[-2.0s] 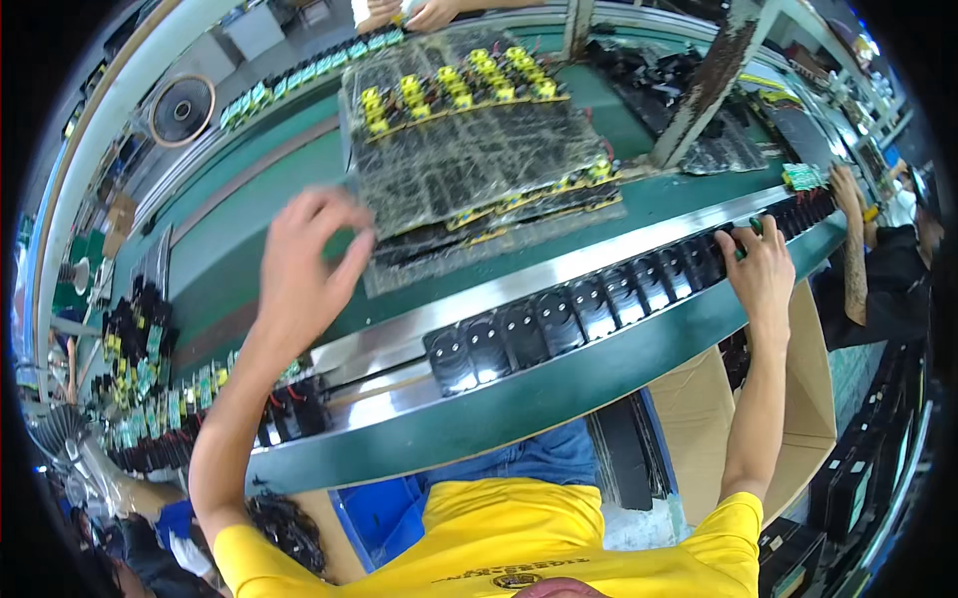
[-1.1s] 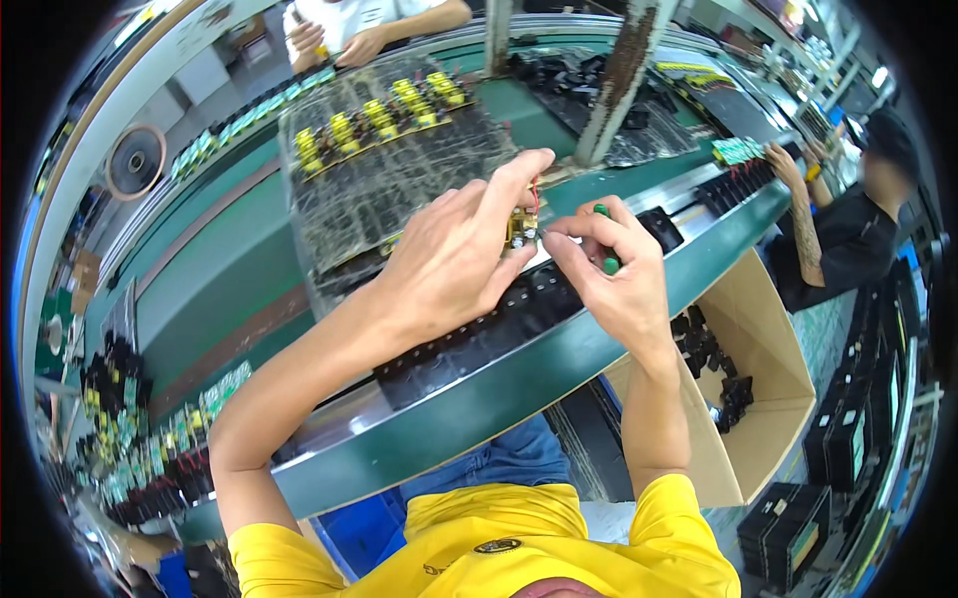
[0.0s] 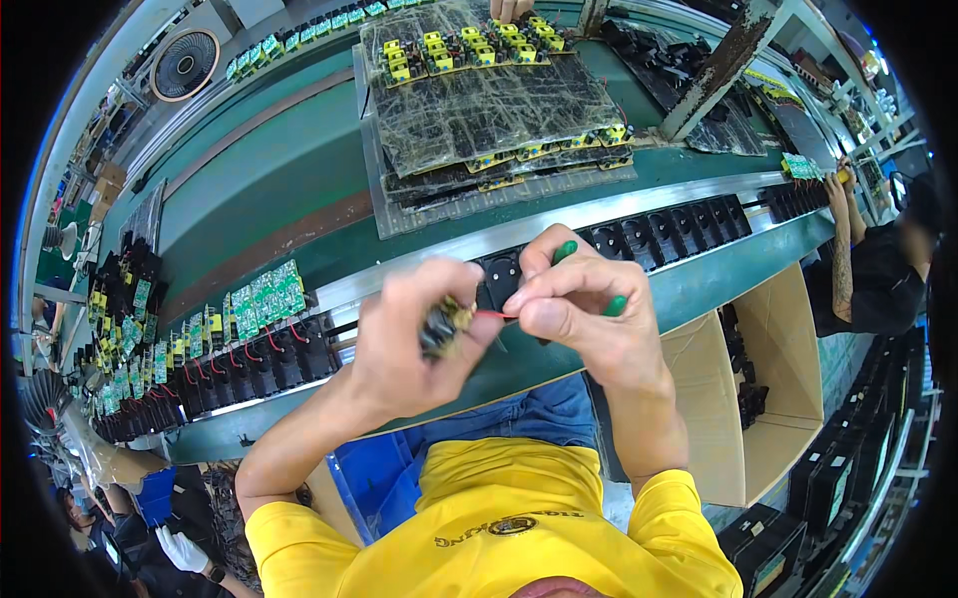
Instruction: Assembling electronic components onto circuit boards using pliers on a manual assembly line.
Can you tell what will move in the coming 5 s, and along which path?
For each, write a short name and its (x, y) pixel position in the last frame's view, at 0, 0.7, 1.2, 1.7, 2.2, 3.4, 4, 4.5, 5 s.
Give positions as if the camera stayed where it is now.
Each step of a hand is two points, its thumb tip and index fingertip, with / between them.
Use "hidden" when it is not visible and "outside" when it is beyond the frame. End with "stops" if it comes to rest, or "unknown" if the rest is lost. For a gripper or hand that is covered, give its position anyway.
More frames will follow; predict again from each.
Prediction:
green-handled pliers: (590, 281) (528, 328) (528, 328) (530, 327) (531, 327) (487, 242) (533, 313) (530, 320) (531, 321)
small circuit board with wires: (445, 326) (413, 271) (416, 271) (418, 272) (418, 273) (419, 287) (429, 286) (439, 285) (441, 281)
left hand: (492, 327)/(503, 280) (435, 280)/(431, 276) (435, 279)/(431, 273) (433, 285)/(430, 277) (433, 286)/(431, 278) (433, 287)/(444, 281) (446, 285)/(450, 278) (452, 276)/(450, 278) (454, 278)/(454, 278)
right hand: (510, 316)/(508, 297) (495, 324)/(498, 303) (495, 325)/(498, 304) (496, 324)/(497, 303) (496, 324)/(498, 303) (500, 163)/(468, 194) (505, 313)/(500, 282) (499, 322)/(497, 297) unknown

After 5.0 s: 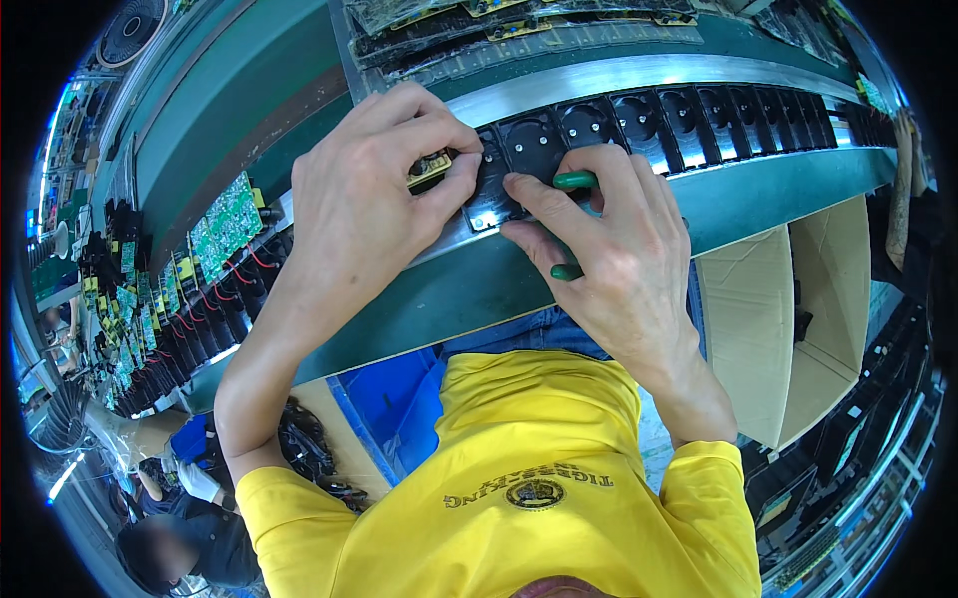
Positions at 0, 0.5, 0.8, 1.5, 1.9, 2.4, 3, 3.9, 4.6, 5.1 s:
green-handled pliers: (571, 218) (572, 218) (584, 280) (495, 133) (568, 210) (636, 225) (676, 246) (819, 166) (696, 189) (616, 212)
small circuit board with wires: (428, 169) (448, 171) (451, 173) (465, 172) (478, 166) (379, 109) (267, 190) stops
small circuit board with wires: hidden hidden hidden hidden hidden hidden outside (694, 94) (438, 150) (441, 135)
black plastic housing: (486, 182) (486, 182) (486, 182) (486, 182) (489, 186) (385, 214) hidden hidden (287, 279) hidden
left hand: (459, 160)/(458, 161) (452, 164)/(454, 157) (460, 160)/(460, 162) (471, 168)/(466, 161) (445, 170)/(453, 139) (399, 211)/(428, 174) outside (694, 141)/(754, 17) (508, 153)/(500, 148) (484, 142)/(470, 139)

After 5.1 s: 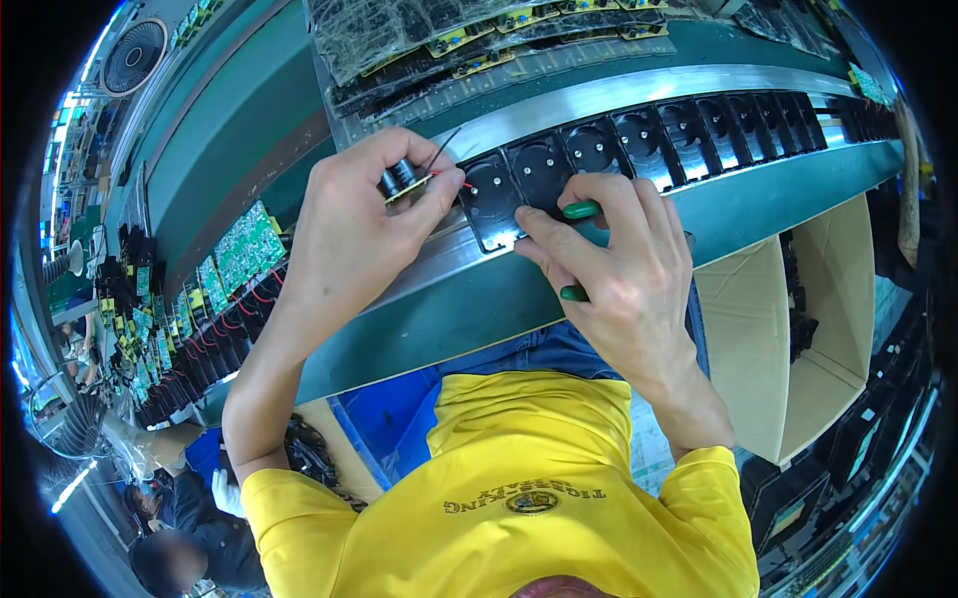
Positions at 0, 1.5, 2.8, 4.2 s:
green-handled pliers: (576, 244) (515, 134) (579, 235) (510, 171)
small circuit board with wires: (404, 182) (446, 207) (445, 190) hidden
left hand: (444, 187)/(432, 183) (444, 198)/(460, 190) (472, 177)/(469, 177) (482, 189)/(475, 187)
right hand: (535, 239)/(534, 214) (551, 36)/(486, 74) (536, 240)/(533, 213) (529, 40)/(484, 93)

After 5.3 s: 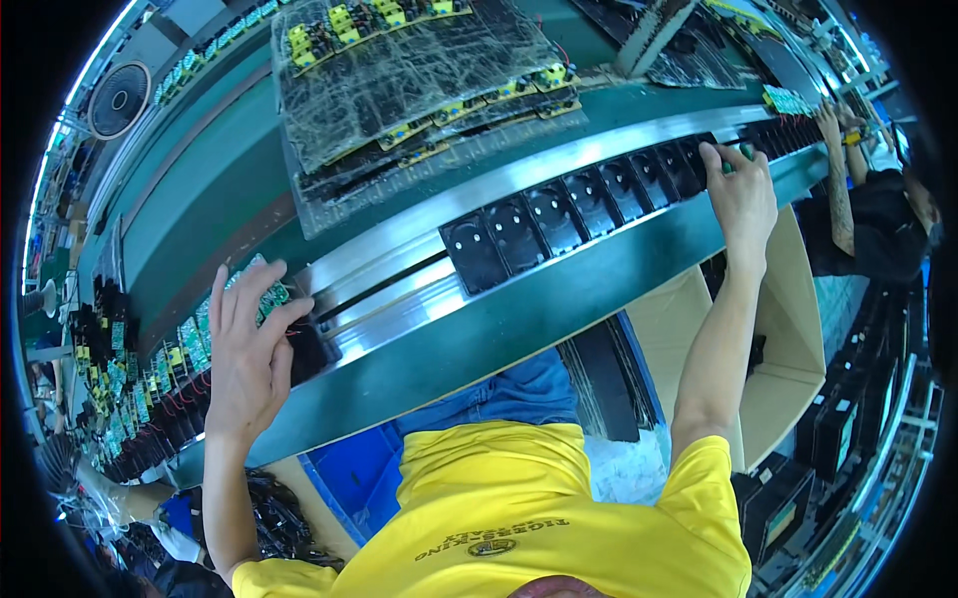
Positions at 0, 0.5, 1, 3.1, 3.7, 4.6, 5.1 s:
green-handled pliers: (737, 155) (730, 183) (650, 160) hidden (512, 294) hidden hidden
small circuit board with wires: (271, 299) (254, 285) stops
small circuit board with wires: hidden outside (564, 140) (373, 251) (376, 250) (373, 242) (373, 240)
black plastic housing: (474, 254) (450, 265) stops
left hand: (282, 322)/(298, 283) (446, 12)/outside (545, 157)/(576, 50) (410, 254)/(403, 255) (415, 256)/(407, 256) (417, 248)/(405, 250) (414, 245)/(404, 245)
right hand: (705, 147)/(718, 152) (695, 168)/(710, 161) (568, 178)/(587, 105) unknown

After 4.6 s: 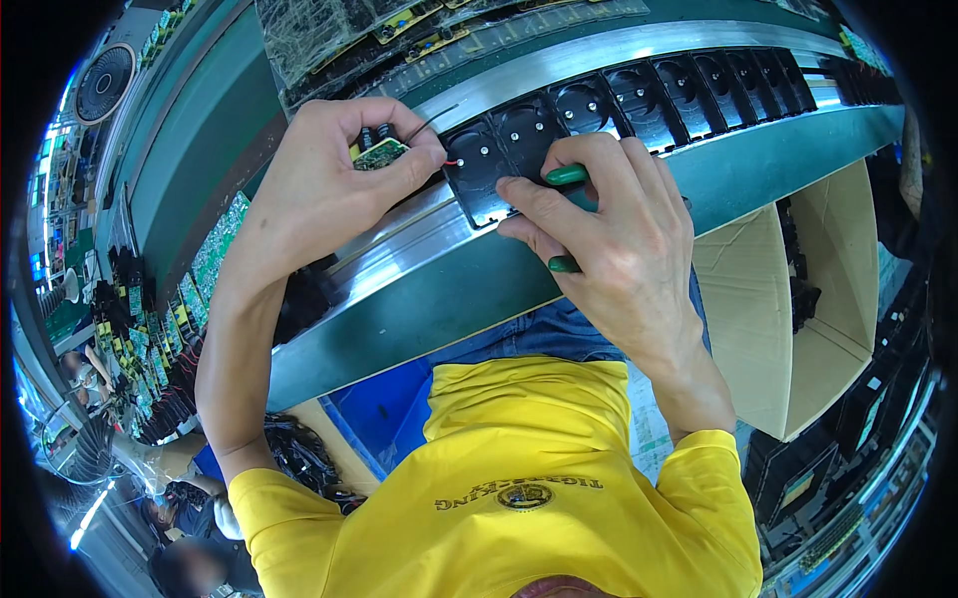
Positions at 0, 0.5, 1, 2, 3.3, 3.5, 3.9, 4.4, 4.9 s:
green-handled pliers: hidden hidden (582, 224) (556, 214) (570, 241) (588, 113) (497, 100) (652, 133) (575, 212)
small circuit board with wires: (379, 149) (379, 147) (351, 148) (369, 162) (389, 172) (394, 186) (398, 184) (406, 173) (407, 170)
left hand: (436, 153)/(423, 156) (432, 148)/(421, 150) (424, 149)/(416, 151) (427, 158)/(418, 157) (433, 171)/(437, 158) (412, 170)/(434, 161) (410, 166)/(435, 162) (422, 166)/(431, 164) (450, 154)/(449, 153)

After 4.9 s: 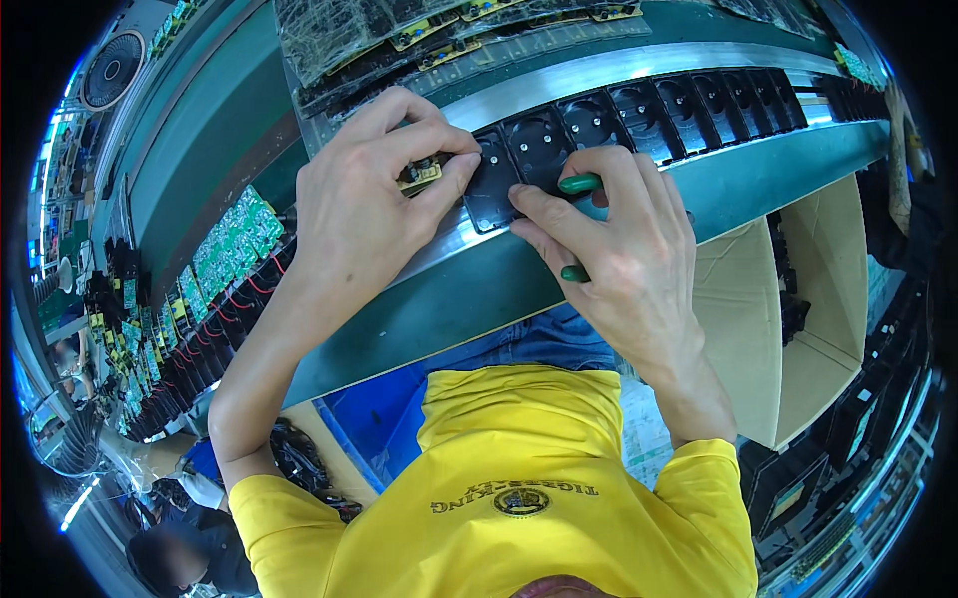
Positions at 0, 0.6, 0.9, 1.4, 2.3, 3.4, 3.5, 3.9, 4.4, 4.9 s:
green-handled pliers: (578, 221) (579, 220) (635, 184) (519, 102) (554, 228) (817, 162) (815, 166) (763, 100) (742, 229) (712, 207)
small circuit board with wires: (419, 173) (458, 168) (457, 174) (446, 170) (482, 102) hidden hidden hidden (262, 212) hidden
small circuit board with wires: hidden hidden hidden hidden hidden outside outside (638, 5) (571, 303) (385, 179)
black plastic housing: (491, 181) (491, 181) (491, 181) (491, 181) (497, 184) (343, 257) (343, 257) (343, 257) (343, 257) hidden
left hand: (462, 160)/(460, 160) (472, 159)/(474, 152) (473, 168)/(471, 170) (470, 169)/(462, 166) (483, 122)/(514, 55) outside outside (603, 40)/outside (599, 346)/(578, 291) (488, 181)/(485, 164)
right hand: (536, 215)/(532, 195) (535, 217)/(529, 191) (508, 172)/(493, 78) outside (524, 224)/(517, 197) (768, 138)/(782, 127) (766, 143)/(781, 127) (676, 82)/(691, 23) (648, 267)/(657, 233) (565, 226)/(584, 161)

